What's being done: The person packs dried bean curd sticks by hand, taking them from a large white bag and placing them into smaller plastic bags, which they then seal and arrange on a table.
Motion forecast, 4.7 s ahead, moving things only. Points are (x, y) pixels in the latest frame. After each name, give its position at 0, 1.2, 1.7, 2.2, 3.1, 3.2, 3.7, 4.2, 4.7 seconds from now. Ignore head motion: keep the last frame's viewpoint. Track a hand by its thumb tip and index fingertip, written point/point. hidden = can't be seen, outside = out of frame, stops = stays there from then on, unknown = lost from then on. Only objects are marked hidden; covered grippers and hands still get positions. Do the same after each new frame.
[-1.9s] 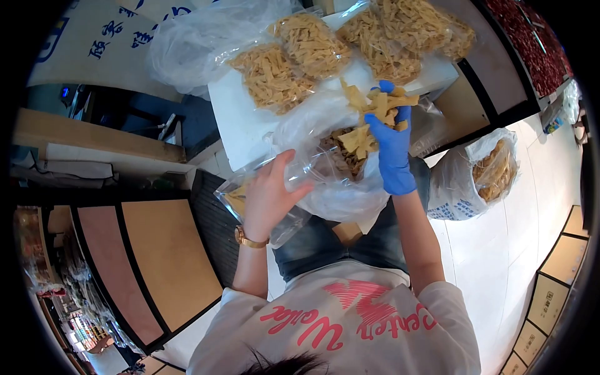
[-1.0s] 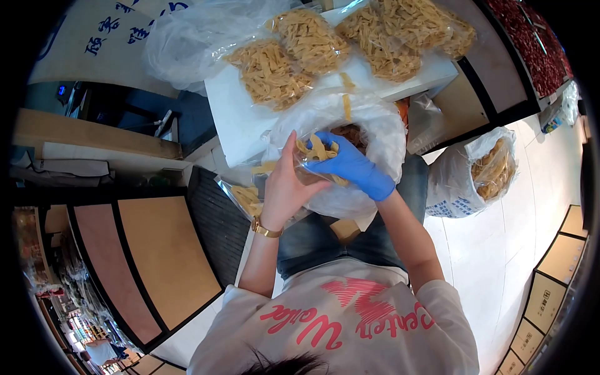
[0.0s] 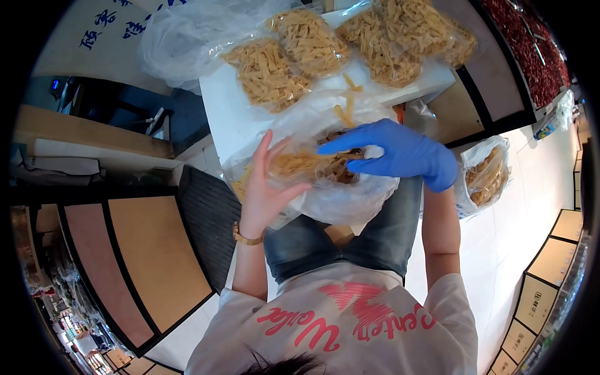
clear plastic zip bag: (267, 178) (239, 197) (266, 192) (264, 206) (298, 205) (294, 204) (276, 195) (275, 195) (264, 194)
handful of dried bean curd sticks: hidden hidden hidden (329, 157) (363, 125) (379, 117) (373, 108) (351, 128) (325, 151)
left hand: (310, 185)/(271, 126) (218, 208)/(203, 169) (269, 224)/(221, 167) (266, 234)/(226, 177) (311, 193)/(281, 144) (317, 190)/(284, 139) (328, 193)/(301, 142) (329, 192)/(294, 136) (319, 185)/(285, 133)
right hand: (352, 166)/(331, 150) (336, 109)/(331, 98) (330, 171)/(314, 149) (333, 165)/(329, 155) (355, 138)/(362, 98) (363, 126)/(371, 80) (353, 117)/(360, 69) (338, 130)/(342, 87) (317, 168)/(311, 137)

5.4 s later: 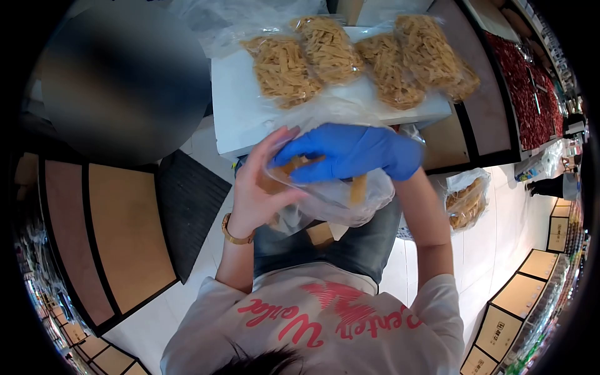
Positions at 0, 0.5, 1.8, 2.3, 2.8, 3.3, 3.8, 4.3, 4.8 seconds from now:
clear plastic zip bag: (279, 183) (258, 172) (270, 181) (283, 175) (279, 173) (272, 174) (267, 190) (284, 172) (277, 175)
handful of dried bean curd sticks: hidden hidden (322, 159) (370, 143) (396, 86) (347, 130) (333, 162) (358, 146) (353, 153)
left hand: (313, 196)/(288, 126) (264, 156)/(230, 118) (280, 180)/(250, 134) (294, 177)/(265, 129) (326, 174)/(295, 125) (334, 163)/(306, 118) (348, 163)/(334, 126) (351, 162)/(348, 130) (354, 164)/(350, 144)
right hand: (299, 177)/(277, 163) (327, 91)/(317, 89) (322, 162)/(317, 151) (361, 158)/(370, 125) (381, 92)/(406, 58) (342, 142)/(353, 105) (345, 163)/(345, 139) (363, 149)/(349, 138) (363, 140)/(350, 137)

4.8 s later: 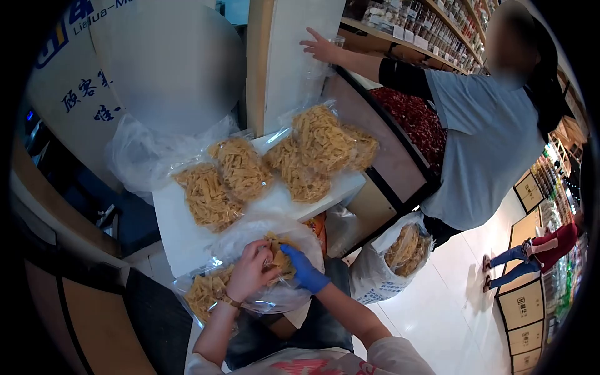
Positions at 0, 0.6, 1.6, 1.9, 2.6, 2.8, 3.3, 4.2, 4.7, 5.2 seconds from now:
clear plastic zip bag: (219, 290) (221, 298) (216, 315) (205, 304) (213, 295) (222, 297) (229, 306) (227, 299) (227, 305) (223, 313)
handful of dried bean curd sticks: (278, 256) (278, 258) (242, 275) (208, 290) hidden hidden hidden hidden hidden hidden
handful of dried bean curd sticks: hidden hidden hidden hidden hidden hidden hidden (253, 268) (260, 263) (271, 249)
left hand: (276, 266)/(267, 253) (274, 270)/(268, 267) (247, 294)/(238, 289) (204, 299)/(205, 293) (200, 294)/(202, 292) (210, 293)/(212, 292) (220, 294)/(221, 293) (218, 298)/(224, 296) (224, 296)/(226, 295) (230, 293)/(232, 290)
right hand: (283, 244)/(273, 244) (273, 257)/(268, 248) (242, 296)/(237, 286) (235, 292)/(222, 287) (269, 267)/(268, 259) (251, 278)/(247, 270) (248, 278)/(246, 271) (258, 280)/(249, 259) (264, 277)/(259, 252) (268, 265)/(268, 239)

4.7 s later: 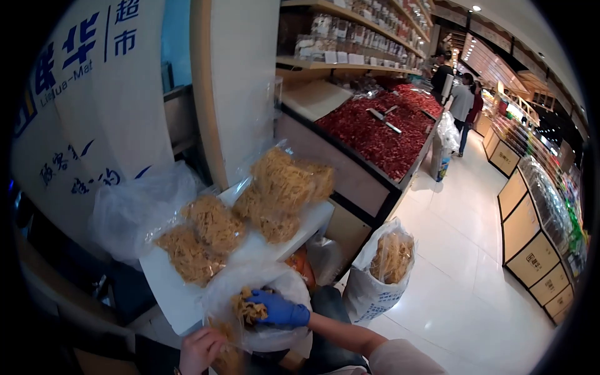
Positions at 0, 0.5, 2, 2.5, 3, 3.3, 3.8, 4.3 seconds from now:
clear plastic zip bag: (225, 347) (225, 354) (242, 352) (245, 348) (223, 343) (213, 339) (181, 327) (188, 336)
handful of dried bean curd sticks: (249, 306) (254, 291) (248, 315) (238, 327) hidden hidden hidden hidden
left hand: (221, 340)/(222, 338) (226, 336)/(227, 333) (247, 330)/(248, 326) (243, 348)/(243, 342) (210, 341)/(207, 335) (201, 342)/(199, 340) (174, 342)/(173, 342) (165, 353)/(164, 351)
right hand: (257, 318)/(246, 296) (256, 306)/(250, 283) (266, 331)/(259, 324) (260, 347)/(250, 339) (234, 329)/(224, 334) (231, 310)/(217, 315) (256, 312)/(241, 304) (259, 318)/(252, 320)

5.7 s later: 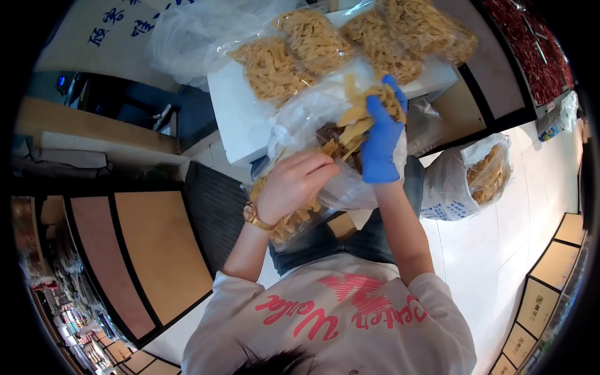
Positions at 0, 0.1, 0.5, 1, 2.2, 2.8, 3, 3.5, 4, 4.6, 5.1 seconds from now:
clear plastic zip bag: (289, 204) (292, 203) (293, 195) (275, 206) (321, 194) (321, 186) (325, 191) (325, 183) (290, 209) hidden hidden
handful of dried bean curd sticks: (364, 114) (350, 125) (331, 155) (280, 192) hidden hidden hidden hidden hidden hidden hidden
left hand: (328, 175)/(332, 168) (328, 170)/(331, 164) (319, 165)/(325, 156) (340, 202)/(349, 194) (268, 195)/(293, 180) (273, 191)/(294, 177) (277, 191)/(297, 179) (268, 191)/(290, 178) (243, 212)/(265, 196) unknown
right hand: (368, 99)/(382, 81) (353, 109)/(365, 87) (322, 166)/(317, 147) (316, 200)/(304, 182) (290, 214)/(268, 199) (318, 198)/(301, 190) (300, 214)/(287, 204) (319, 190)/(299, 182) (336, 145)/(338, 133) (349, 147)/(339, 134) (343, 151)/(333, 129)

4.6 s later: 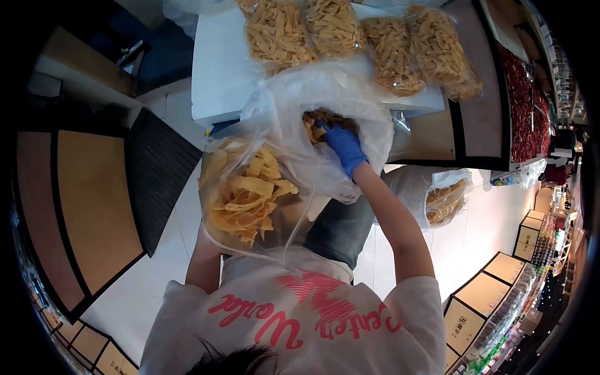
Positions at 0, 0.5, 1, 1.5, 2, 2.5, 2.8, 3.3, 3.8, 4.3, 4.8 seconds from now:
clear plastic zip bag: hidden hidden (272, 167) (264, 160) (264, 156) (258, 161) (263, 162) (267, 166) (266, 166) (265, 168) hidden
handful of dried bean curd sticks: (321, 127) (323, 127) (417, 104) (328, 127) (332, 129) (264, 148) hidden hidden hidden hidden hidden
right hand: (325, 136)/(319, 120) (330, 140)/(328, 115) (401, 104)/(426, 75) (315, 146)/(327, 105) (331, 152)/(337, 124) (281, 166)/(271, 143) (285, 176)/(267, 150) (285, 145)/(265, 139) (285, 153)/(265, 147) (283, 152)/(263, 149) (354, 109)/(341, 98)

